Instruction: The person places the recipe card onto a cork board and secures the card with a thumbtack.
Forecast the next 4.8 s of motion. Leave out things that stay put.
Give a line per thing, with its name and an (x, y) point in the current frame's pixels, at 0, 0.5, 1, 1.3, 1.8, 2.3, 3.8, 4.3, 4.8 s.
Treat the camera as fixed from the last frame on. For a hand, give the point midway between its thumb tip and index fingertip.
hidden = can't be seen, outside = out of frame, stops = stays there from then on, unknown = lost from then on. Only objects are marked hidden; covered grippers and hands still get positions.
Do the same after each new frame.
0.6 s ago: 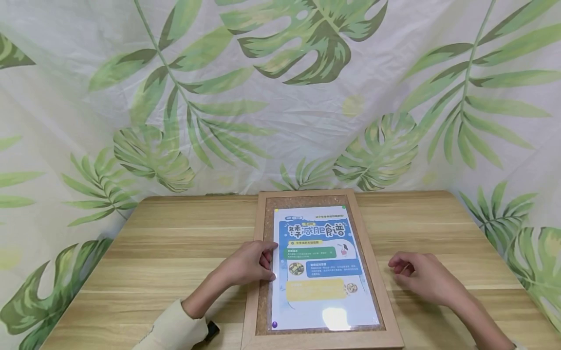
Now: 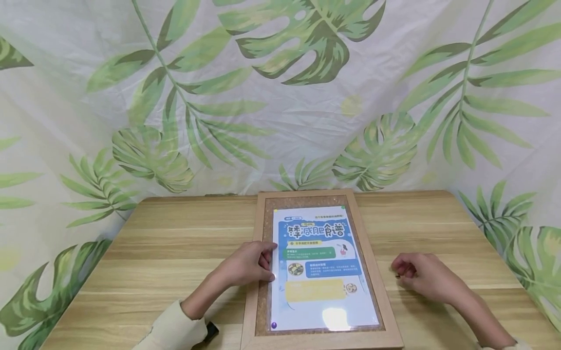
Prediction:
small dark thumbtack: (397, 275) (395, 275) (393, 275) (391, 280) (382, 296) (377, 318) hidden hidden hidden
right hand: (384, 276) (381, 275) (381, 274) (376, 278) (365, 292) (359, 310) (356, 316) stops

